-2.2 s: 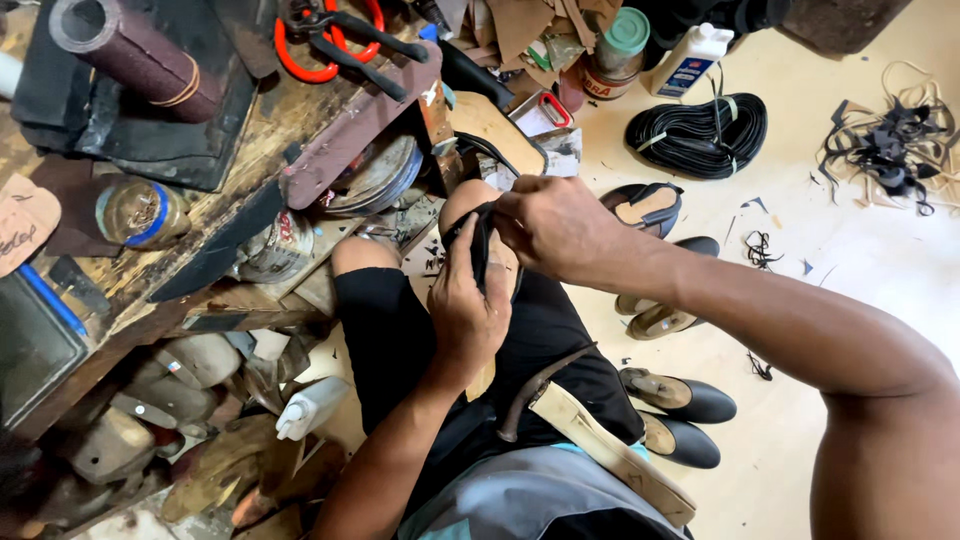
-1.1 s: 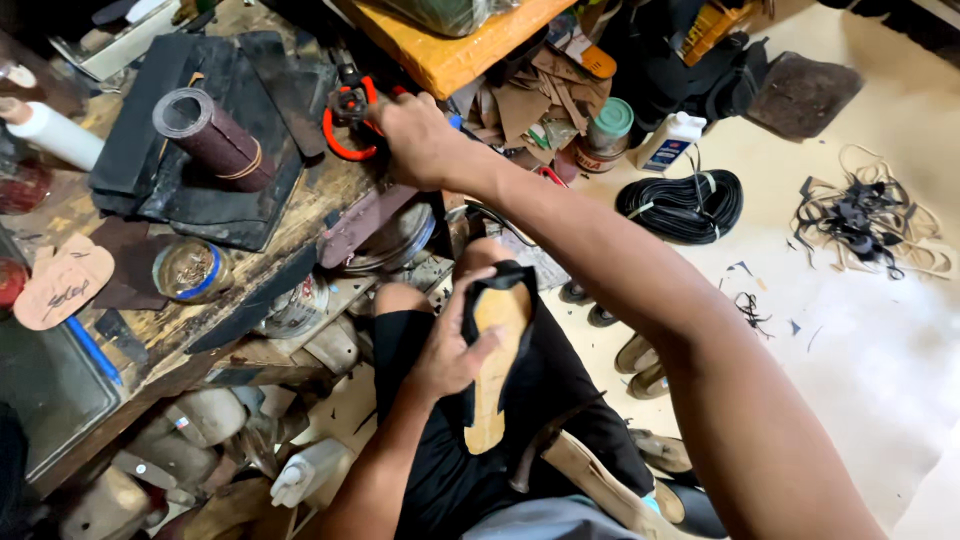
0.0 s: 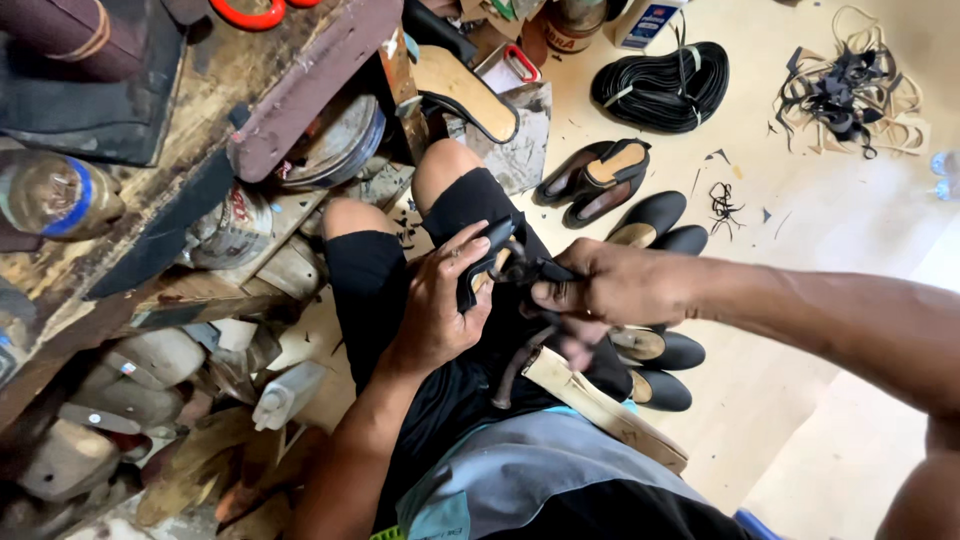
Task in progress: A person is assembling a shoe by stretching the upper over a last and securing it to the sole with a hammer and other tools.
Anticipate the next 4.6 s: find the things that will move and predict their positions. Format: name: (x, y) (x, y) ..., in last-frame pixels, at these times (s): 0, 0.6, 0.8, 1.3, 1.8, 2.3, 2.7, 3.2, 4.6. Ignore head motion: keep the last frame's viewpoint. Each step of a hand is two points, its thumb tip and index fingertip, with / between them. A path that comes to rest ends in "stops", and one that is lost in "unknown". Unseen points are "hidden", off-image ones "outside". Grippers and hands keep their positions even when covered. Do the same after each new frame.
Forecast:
black shoe upper on a last with tan insole: (485, 270) (487, 252) (494, 252) (495, 258) (487, 251) (488, 260) (466, 252) (492, 244) (490, 225)
black metal lasting pincers: (540, 273) (527, 253) (528, 255) (525, 253) (545, 268) (529, 260) (560, 283) (540, 243) (524, 247)
left hand: (488, 278)/(490, 239) (491, 261)/(488, 216) (502, 262)/(496, 218) (496, 263)/(482, 211) (484, 252)/(468, 201) (496, 272)/(475, 226) (478, 238)/(434, 184) (500, 265)/(471, 212) (481, 247)/(463, 205)
right hand: (534, 299)/(555, 339) (528, 277)/(563, 301) (545, 289)/(557, 292) (533, 269)/(537, 266) (523, 287)/(532, 325) (520, 269)/(545, 295) (546, 311)/(577, 329) (559, 268)/(538, 223) (554, 235)/(527, 214)

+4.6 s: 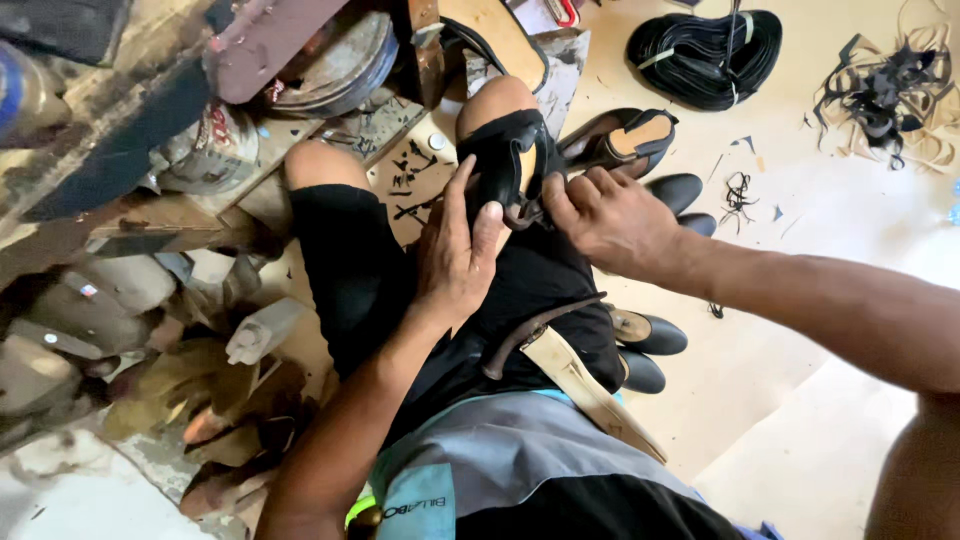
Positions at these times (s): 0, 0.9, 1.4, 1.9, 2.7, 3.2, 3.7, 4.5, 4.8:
black shoe upper on a last with tan insole: (504, 183) (469, 216) (361, 201) (333, 240) (377, 219) (380, 215) (340, 217) (523, 196) (471, 178)
black metal lasting pincers: (540, 214) (558, 204) (503, 179) (345, 194) (318, 212) (321, 199) (414, 117) (583, 171) (534, 160)
left hand: (492, 207)/(477, 154) (480, 186)/(466, 110) (319, 215)/(243, 161) (299, 225)/(240, 224) (258, 266)/(258, 265) (273, 261)/(266, 258) (328, 221)/(257, 173) (525, 178)/(527, 133) (482, 158)/(474, 111)
right hand: (574, 205)/(548, 176) (539, 223)/(561, 270) (450, 213)/(473, 182) (317, 217)/(332, 174) (310, 237)/(318, 195) (315, 233)/(331, 191) (356, 184)/(389, 141) (624, 219)/(626, 176) (558, 185)/(556, 176)

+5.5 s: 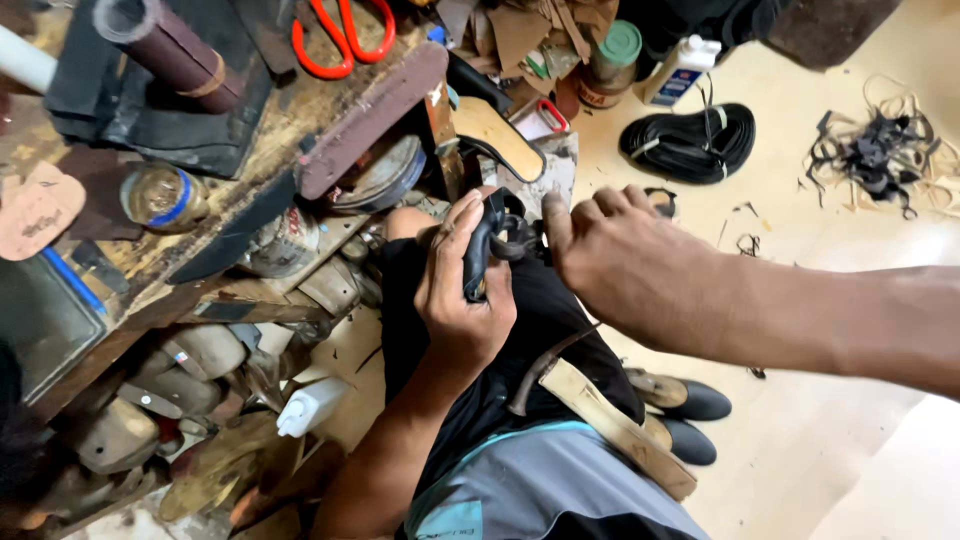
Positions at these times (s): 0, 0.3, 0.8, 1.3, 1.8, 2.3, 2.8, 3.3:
black shoe upper on a last with tan insole: (487, 247) (459, 243) (483, 290) (469, 257) (489, 234) (455, 227) (450, 241) (447, 264)
black metal lasting pincers: (534, 240) (512, 238) (546, 256) (537, 242) (543, 228) (511, 220) (497, 239) (497, 263)
left hand: (490, 231)/(481, 203) (462, 237)/(454, 209) (497, 279)/(487, 252) (482, 248)/(471, 223) (493, 222)/(486, 189) (464, 220)/(451, 186) (436, 241)/(440, 188) (428, 266)/(438, 216)
right hand: (573, 270)/(566, 241) (541, 250)/(527, 226) (578, 285)/(621, 292) (538, 261)/(567, 271) (575, 253)/(563, 219) (549, 226)/(530, 200) (535, 237)/(520, 210) (528, 255)/(516, 232)

